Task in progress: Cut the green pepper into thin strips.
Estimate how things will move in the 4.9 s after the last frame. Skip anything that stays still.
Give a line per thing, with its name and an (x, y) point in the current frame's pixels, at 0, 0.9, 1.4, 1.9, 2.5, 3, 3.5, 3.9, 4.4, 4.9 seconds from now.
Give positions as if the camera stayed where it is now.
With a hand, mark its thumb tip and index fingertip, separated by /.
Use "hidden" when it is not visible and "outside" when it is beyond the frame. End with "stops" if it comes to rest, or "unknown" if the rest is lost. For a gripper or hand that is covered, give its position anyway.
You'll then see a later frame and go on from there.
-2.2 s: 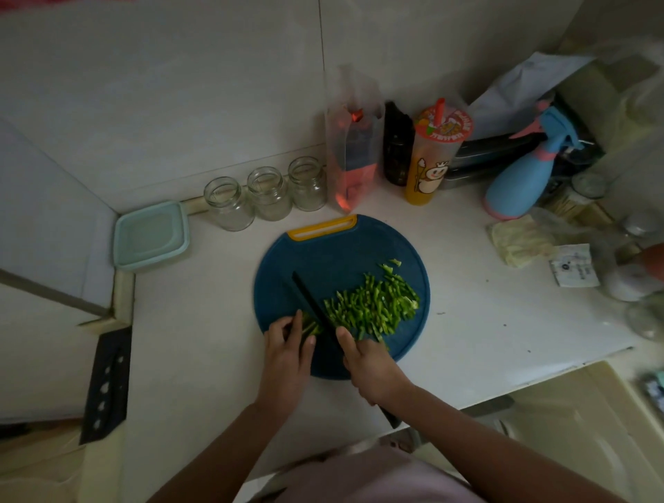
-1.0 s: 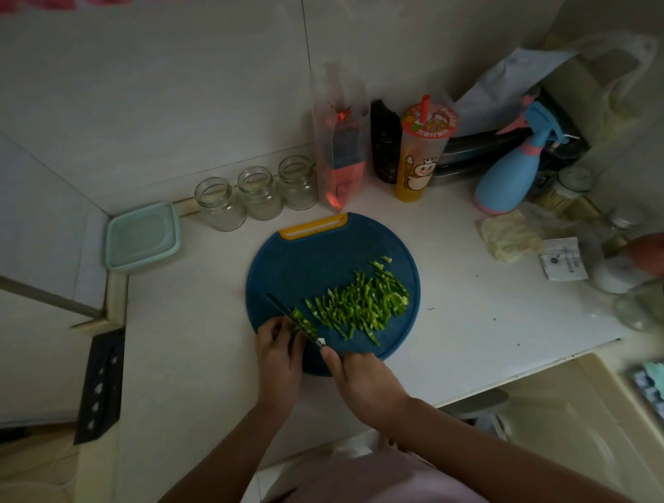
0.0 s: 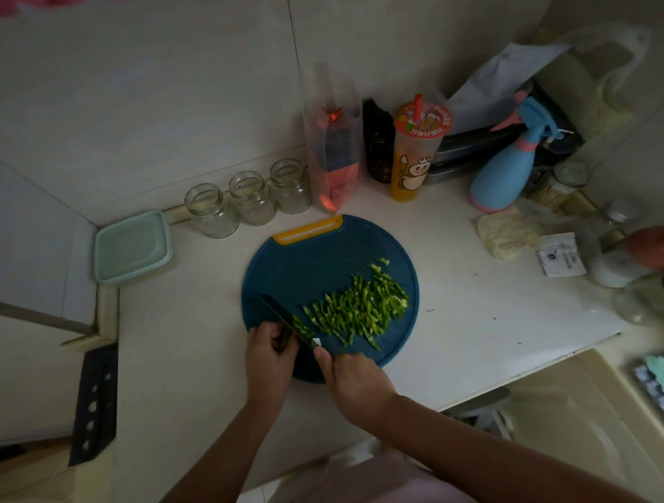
black kitchen knife: (309, 342) (302, 332) (313, 324) (317, 349) (316, 355) (318, 349) (314, 344) (303, 334) (314, 327) (328, 334)
left hand: (295, 334)/(287, 334) (298, 334)/(287, 337) (295, 333)/(284, 322) (296, 342)/(284, 321) (296, 343)/(291, 338) (300, 335)/(291, 323) (300, 334)/(297, 327) (299, 334)/(295, 330) (301, 342)/(285, 318) (311, 351)/(292, 327)
right hand: (313, 346)/(327, 376) (308, 334)/(320, 357) (324, 325)/(330, 359) (323, 354)/(341, 387) (322, 359)/(344, 396) (323, 348)/(346, 387) (326, 334)/(331, 367) (314, 328)/(319, 357) (321, 319)/(330, 358) (336, 328)/(348, 371)

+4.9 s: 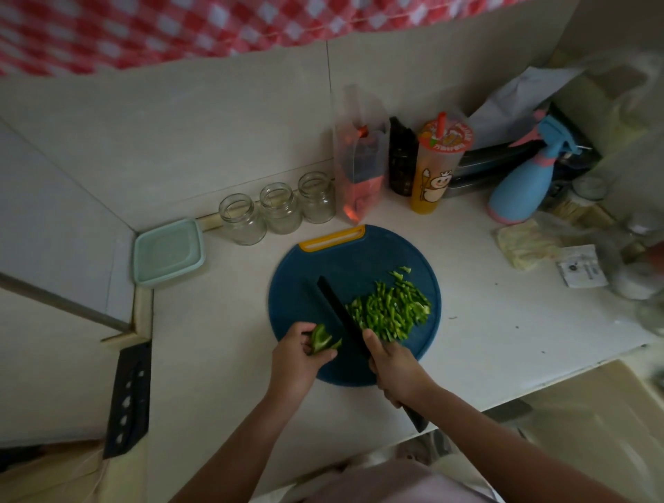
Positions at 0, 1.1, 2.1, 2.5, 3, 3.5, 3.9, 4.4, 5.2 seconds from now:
black kitchen knife: (356, 335) (349, 338) (346, 345) (345, 345) (338, 342) (335, 338) (325, 327) (350, 329) (345, 338)
left hand: (337, 352)/(320, 328) (324, 337)/(312, 326) (323, 334)/(311, 328) stops
right hand: (363, 329)/(375, 371) (354, 325)/(368, 365) (350, 333)/(366, 377) (349, 335)/(360, 377) (342, 338)/(356, 381) (338, 337)/(345, 373) (337, 326)/(327, 347) (354, 319)/(366, 359) (349, 326)/(363, 368)

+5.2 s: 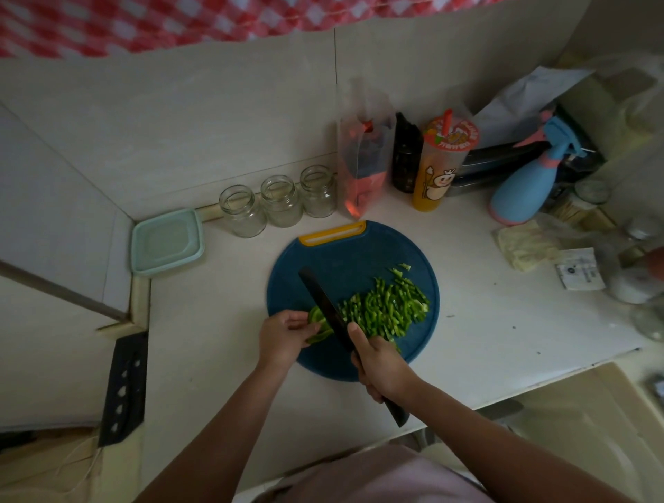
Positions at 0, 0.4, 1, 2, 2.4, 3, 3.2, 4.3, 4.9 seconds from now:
black kitchen knife: (343, 334) (343, 335) (340, 335) (344, 325) (341, 329) (338, 331) (338, 332) (328, 328) (332, 317)
right hand: (349, 322)/(361, 364) (348, 324)/(361, 371) (342, 328)/(353, 372) (347, 312)/(357, 350) (346, 316)/(357, 359) (342, 318)/(354, 363) (342, 320)/(354, 365) (333, 331)/(340, 362) (335, 304)/(337, 339)

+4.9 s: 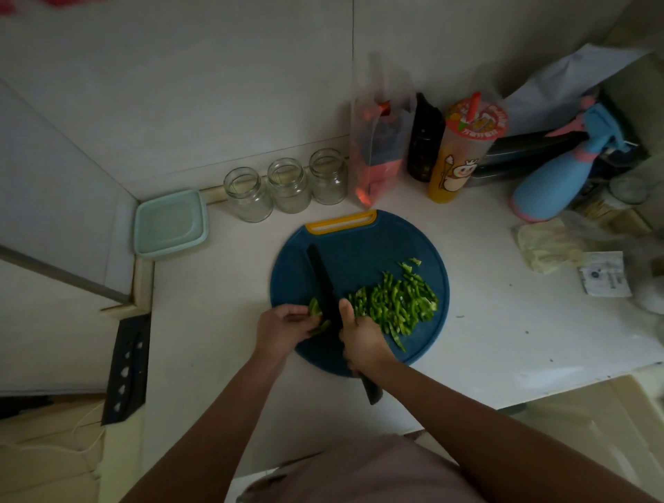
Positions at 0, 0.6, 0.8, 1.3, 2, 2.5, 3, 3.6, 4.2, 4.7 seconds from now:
black kitchen knife: (336, 312) (340, 325) (339, 324) (337, 328) (336, 329) (332, 330) (324, 313) (338, 329) (333, 334) (333, 335)
right hand: (339, 299)/(339, 334) (344, 313)/(357, 353) (343, 313)/(355, 354) (341, 315)/(352, 360) (339, 319)/(348, 363) (334, 322)/(339, 363) (333, 318)/(343, 312) (343, 318)/(355, 361) (337, 321)/(351, 367) (336, 324)/(349, 369)

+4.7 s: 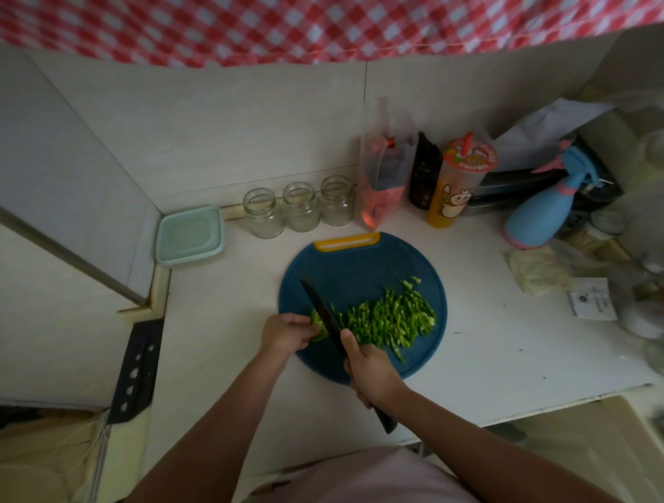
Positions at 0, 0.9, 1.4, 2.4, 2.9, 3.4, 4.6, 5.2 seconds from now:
black kitchen knife: (338, 340) (330, 334) (317, 320) (331, 322) (338, 320) (338, 335) (327, 337) (322, 336)
left hand: (322, 326)/(311, 322) (320, 328)/(311, 325) (314, 328)/(310, 325) (328, 339)/(326, 346) (321, 336)/(313, 332) (325, 335)/(315, 331) (318, 338)/(315, 336) (309, 334)/(310, 333)
right hand: (341, 330)/(352, 373) (332, 334)/(338, 372) (324, 321)/(330, 341) (347, 330)/(354, 320) (339, 308)/(345, 343) (344, 330)/(363, 372) (332, 339)/(350, 378) (326, 339)/(342, 368)

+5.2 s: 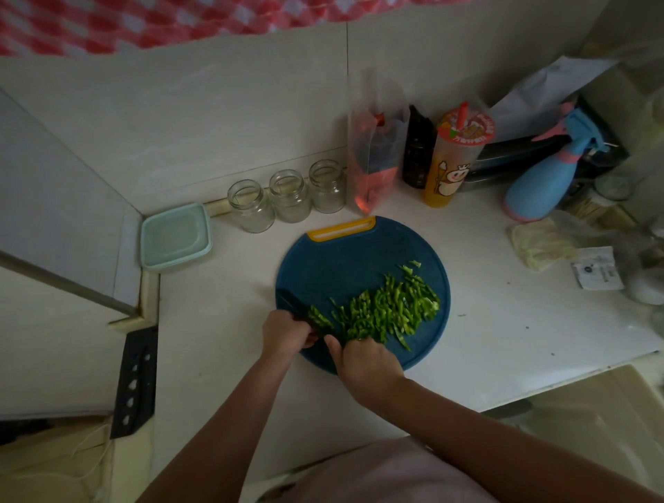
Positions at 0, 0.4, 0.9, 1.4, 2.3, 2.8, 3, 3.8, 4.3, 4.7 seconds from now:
black kitchen knife: (323, 332) (319, 327) (324, 315) (333, 334) (322, 334) (305, 305) (330, 314) (331, 338) (319, 338) (322, 321)
left hand: (309, 330)/(311, 329) (311, 331)/(314, 332) (322, 329)/(315, 324) (319, 333)/(313, 325) (311, 333)/(314, 330) (309, 323)/(313, 333) (321, 332)/(314, 327) (316, 336)/(313, 335) (312, 337)/(311, 332) (319, 332)/(313, 338)
right hand: (327, 335)/(346, 362) (331, 328)/(332, 334) (344, 324)/(349, 314) (338, 335)/(356, 372) (327, 342)/(337, 357) (313, 314)/(323, 336) (357, 329)/(364, 297) (333, 338)/(352, 377) (322, 339)/(340, 363) (347, 338)/(358, 304)

